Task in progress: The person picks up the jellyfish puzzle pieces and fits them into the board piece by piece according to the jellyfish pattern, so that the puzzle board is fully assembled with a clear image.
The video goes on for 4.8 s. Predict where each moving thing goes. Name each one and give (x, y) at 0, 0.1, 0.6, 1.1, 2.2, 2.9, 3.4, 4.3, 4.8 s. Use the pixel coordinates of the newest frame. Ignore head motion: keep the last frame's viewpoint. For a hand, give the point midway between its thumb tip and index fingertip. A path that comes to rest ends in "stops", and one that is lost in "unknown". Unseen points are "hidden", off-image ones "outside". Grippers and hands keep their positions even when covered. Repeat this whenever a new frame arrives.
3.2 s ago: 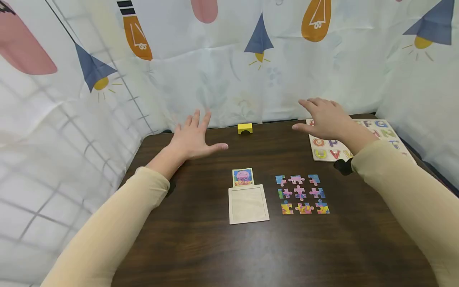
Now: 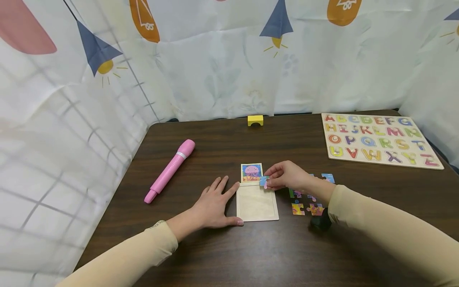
blue corner puzzle piece with pink tab: (265, 182) (263, 183) (251, 191) (245, 191) stops
right hand: (260, 182) (259, 183) (247, 194) (241, 194) (243, 194) (243, 194) (256, 182) (306, 176) (305, 179)

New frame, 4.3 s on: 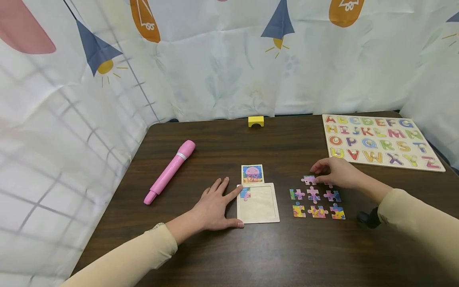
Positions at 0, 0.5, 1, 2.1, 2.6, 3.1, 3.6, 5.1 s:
pink jellyfish head puzzle piece: (309, 180) (309, 179) (309, 175) (276, 178) (257, 190) stops
right hand: (307, 178) (306, 181) (307, 177) (272, 180) (255, 194) (252, 195) (251, 196) (259, 187)

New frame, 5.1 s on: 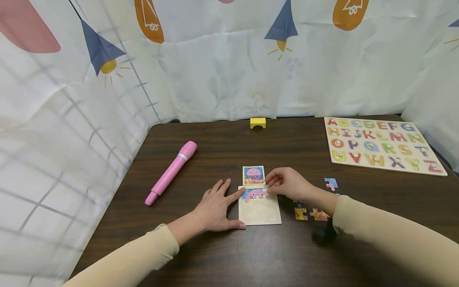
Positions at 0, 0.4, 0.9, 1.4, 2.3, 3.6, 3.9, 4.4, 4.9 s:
blue corner puzzle piece with pink patch: (331, 183) (331, 183) (331, 183) (332, 181) (313, 176) (269, 192) stops
right hand: (261, 189) (300, 174) (329, 180) (327, 183) (309, 174) (264, 196) stops

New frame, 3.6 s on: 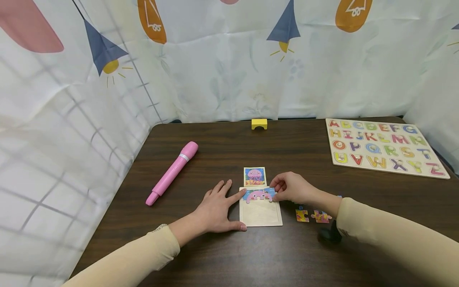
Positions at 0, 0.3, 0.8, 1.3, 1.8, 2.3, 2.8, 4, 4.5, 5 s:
right hand: (266, 197) (265, 197) (265, 198) (263, 196) (263, 196) (263, 197) (264, 193) (296, 196) stops

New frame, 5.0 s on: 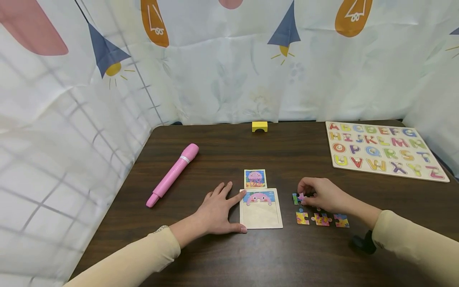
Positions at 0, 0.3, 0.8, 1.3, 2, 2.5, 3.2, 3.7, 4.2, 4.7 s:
green and pink edge puzzle piece: (299, 198) (295, 196) (276, 193) (260, 202) (251, 204) (250, 206) stops
right hand: (295, 200) (291, 195) (270, 194) (254, 206) (246, 209) (245, 211) (246, 211) (249, 216) stops

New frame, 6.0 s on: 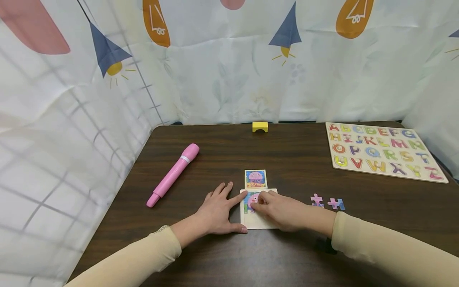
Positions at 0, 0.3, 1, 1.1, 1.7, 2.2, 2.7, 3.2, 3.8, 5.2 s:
pink cross-shaped puzzle piece: (317, 201) (317, 201) (317, 201) (317, 201) (317, 202) (314, 195) (310, 187) (298, 183) (290, 184) (260, 208)
right hand: (251, 215) (251, 213) (304, 185) (310, 187) (313, 204) (312, 198) (307, 187) (295, 183) (288, 185) (256, 212)

